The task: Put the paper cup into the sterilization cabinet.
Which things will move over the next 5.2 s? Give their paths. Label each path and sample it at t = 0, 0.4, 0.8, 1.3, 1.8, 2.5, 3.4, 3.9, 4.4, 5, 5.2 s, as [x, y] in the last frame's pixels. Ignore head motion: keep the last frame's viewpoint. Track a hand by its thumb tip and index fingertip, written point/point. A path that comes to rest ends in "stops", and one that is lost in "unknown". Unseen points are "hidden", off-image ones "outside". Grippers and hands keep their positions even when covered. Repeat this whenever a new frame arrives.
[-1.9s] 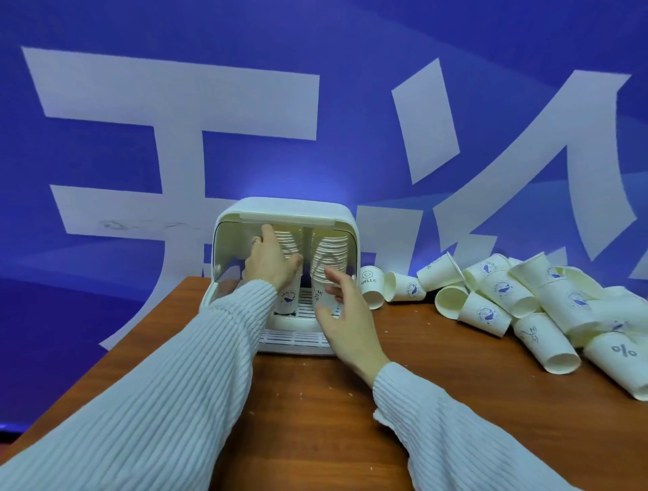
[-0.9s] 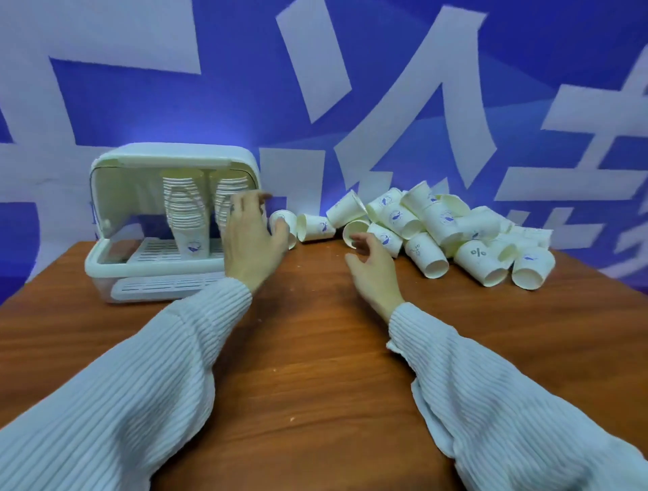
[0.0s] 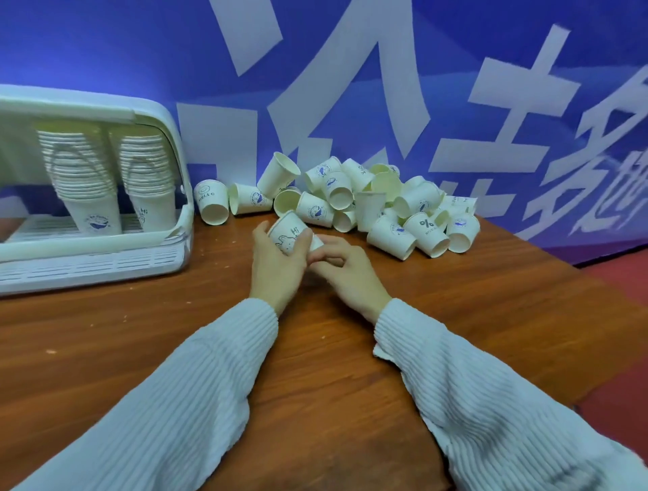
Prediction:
paper cup with bunny drawing: [294, 234] [303, 245] [309, 246] [158, 199] [41, 183] [147, 205] [143, 217] hidden hidden hidden hidden
paper cup with blue logo: [392, 239] [387, 236] [380, 243] [229, 196] [119, 217] hidden hidden hidden hidden hidden hidden
paper cup with blue logo: [250, 198] [250, 198] [250, 198] [250, 198] [250, 198] [250, 198] [244, 196] [160, 182] [147, 188] [21, 156] [39, 163]
paper cup with HELLO smiley: [212, 200] [212, 200] [212, 200] [212, 200] [212, 200] [212, 200] [212, 200] [212, 200] [234, 187] [123, 180] [130, 210]
left hand: [309, 229]/[267, 219] [317, 240]/[272, 212] [326, 243]/[282, 208] [183, 194]/[100, 150] [80, 189]/outside [168, 208]/[133, 178] [163, 219]/[130, 187] [181, 168]/[99, 126] [172, 172]/[96, 130] [30, 123]/outside [58, 140]/[9, 128]
right hand: [306, 267]/[301, 263] [381, 250]/[395, 218] [370, 251]/[399, 207] [235, 198]/[262, 170] [144, 221]/[155, 214] [188, 209]/[197, 183] [214, 211]/[230, 196] [215, 184]/[218, 176] [246, 196]/[239, 192] [149, 178]/[138, 175] [149, 207]/[131, 206]

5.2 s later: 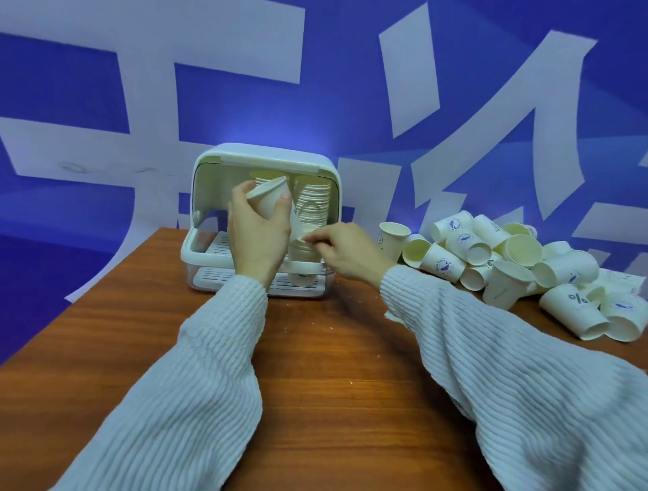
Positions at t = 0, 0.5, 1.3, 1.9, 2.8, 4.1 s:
paper cup with blue logo: [274, 207] [295, 211] [318, 240] [318, 240] hidden hidden
paper cup with HELLO smiley: [393, 242] [393, 242] [392, 229] [386, 255] [321, 207] [316, 234]
paper cup with blue logo: [468, 246] [468, 246] [468, 246] [466, 242] [368, 218] hidden
left hand: [284, 190]/[254, 179] [308, 217]/[307, 193] [340, 246]/[323, 212] [396, 269]/[376, 214] [331, 200]/[307, 182] [327, 235]/[306, 208]
right hand: [317, 242]/[302, 239] [313, 255]/[307, 248] [404, 240]/[405, 244] [460, 248]/[472, 231] [373, 215]/[385, 217] [305, 258]/[328, 201]

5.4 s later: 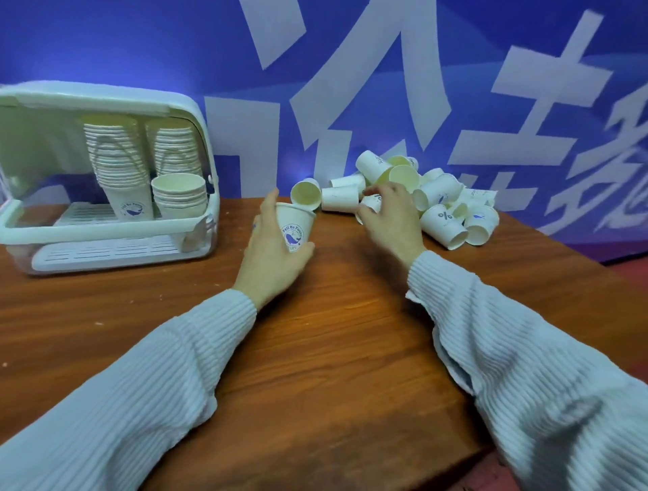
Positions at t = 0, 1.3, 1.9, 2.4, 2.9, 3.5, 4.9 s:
paper cup with blue logo: [293, 227] [88, 163] [182, 183] [173, 178] [173, 178] hidden hidden
paper cup with small lettering: [390, 213] [162, 190] hidden hidden hidden hidden hidden
paper cup with HELLO smiley: [306, 194] [306, 194] [303, 193] [301, 191] [271, 223] [165, 152] [181, 178]
white printed paper cup: [340, 198] [340, 198] [340, 198] [338, 199] [335, 199] [268, 148] hidden
left hand: [312, 244]/[274, 191] [104, 145]/[45, 123] [207, 180]/[167, 174] [239, 224]/[228, 186] [272, 253]/[257, 186] [185, 156]/[127, 124] [207, 171]/[180, 159]
right hand: [359, 205]/[364, 194] [190, 191]/[169, 187] [264, 178]/[255, 171] [309, 192]/[313, 189] [344, 203]/[341, 204] [288, 145]/[287, 132] [298, 193]/[293, 185]

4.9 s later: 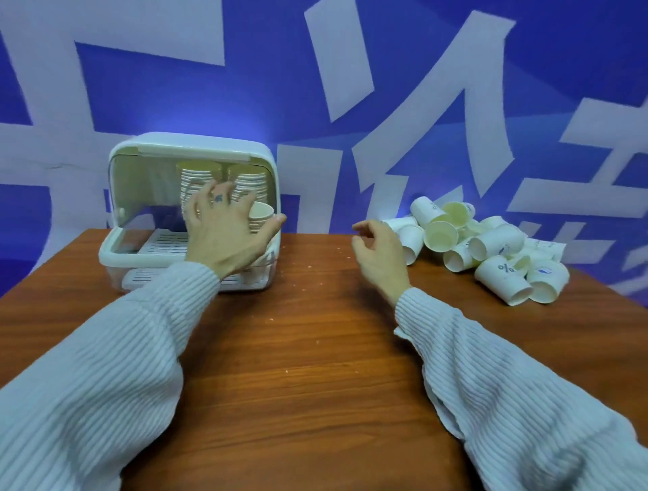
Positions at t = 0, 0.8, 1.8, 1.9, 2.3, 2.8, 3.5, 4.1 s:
paper cup with percent sign: [409, 244] [409, 243] [385, 251] [376, 255] [358, 259] [222, 188] [246, 182] [251, 210]
white printed paper cup: hidden hidden [424, 244] [424, 244] [408, 242] [269, 174] hidden hidden
left hand: [279, 214]/[255, 200] [388, 291]/[376, 260] [381, 280]/[359, 232] [381, 281]/[369, 230] [370, 273]/[351, 233] [250, 195]/[198, 159] [265, 188]/[231, 161] [357, 259]/[342, 225]
right hand: [356, 236]/[352, 228] [404, 247]/[424, 252] [401, 253]/[399, 264] [387, 257]/[386, 268] [423, 237]/[424, 254] [288, 177]/[279, 179] [276, 219]/[271, 187] [424, 260]/[419, 252]

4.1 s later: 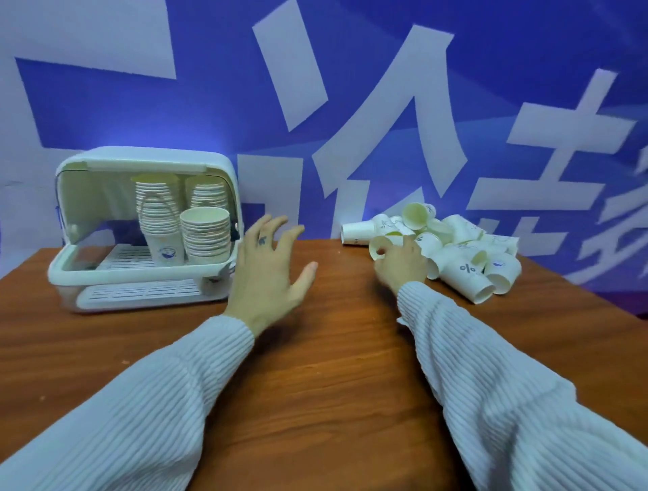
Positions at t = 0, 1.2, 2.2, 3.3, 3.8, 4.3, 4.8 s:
white paper cup: [385, 248] [363, 282] [98, 218] [208, 217] stops
paper cup with percent sign: [467, 279] [443, 273] [200, 208] hidden hidden hidden hidden
paper cup with HELLO smiley: [358, 233] [358, 233] [358, 233] [358, 233] [349, 241] [298, 288] [292, 279]
paper cup with bunny drawing: hidden [385, 239] [385, 239] [385, 239] [385, 239] [385, 239] [363, 232]
left hand: [312, 263]/[296, 230] [372, 295]/[344, 244] [143, 231]/[74, 183] [227, 215]/[199, 202] [308, 303]/[306, 265] [302, 304]/[278, 258] [300, 293]/[275, 250]
right hand: [384, 260]/[380, 252] [438, 275]/[454, 249] [195, 219]/[209, 198] [207, 241]/[234, 199] [353, 253]/[344, 250] [347, 244]/[340, 248] [344, 250]/[350, 253]

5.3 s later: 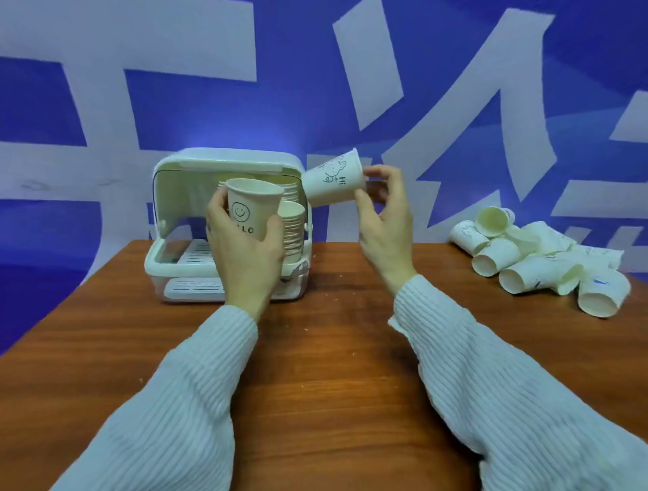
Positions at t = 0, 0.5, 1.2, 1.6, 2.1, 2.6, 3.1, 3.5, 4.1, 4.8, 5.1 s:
paper cup with HELLO smiley: [252, 208] [212, 195] [265, 184] [277, 207] [273, 205] [273, 205] [273, 205] [273, 205] [273, 205] hidden hidden
paper cup with bunny drawing: [333, 178] [263, 210] hidden hidden hidden hidden hidden hidden hidden hidden hidden
paper cup with blue logo: [528, 274] [528, 274] [528, 274] [528, 274] [522, 268] [481, 275] [406, 281] [423, 309] [419, 308] [247, 189] [202, 178]
paper cup with percent sign: [496, 257] [496, 257] [496, 257] [496, 257] [496, 257] [496, 257] [496, 257] [492, 254] [472, 253] [332, 160] [271, 179]
left hand: [275, 214]/[231, 187] [238, 196]/[183, 173] [284, 190]/[245, 155] [289, 202]/[264, 183] [441, 281]/[432, 252] [446, 321]/[441, 289] [430, 324]/[428, 256] [442, 334]/[425, 291] [439, 332]/[423, 288] [281, 188]/[239, 175] [230, 169]/[190, 168]
right hand: [361, 193]/[364, 175] [277, 221]/[265, 211] [273, 230]/[299, 201] [281, 240]/[313, 195] [491, 277]/[489, 258] [502, 265]/[530, 248] [436, 263]/[427, 267] [482, 254]/[494, 248] [486, 255]/[492, 246] [365, 177]/[356, 167] [295, 176]/[271, 170]

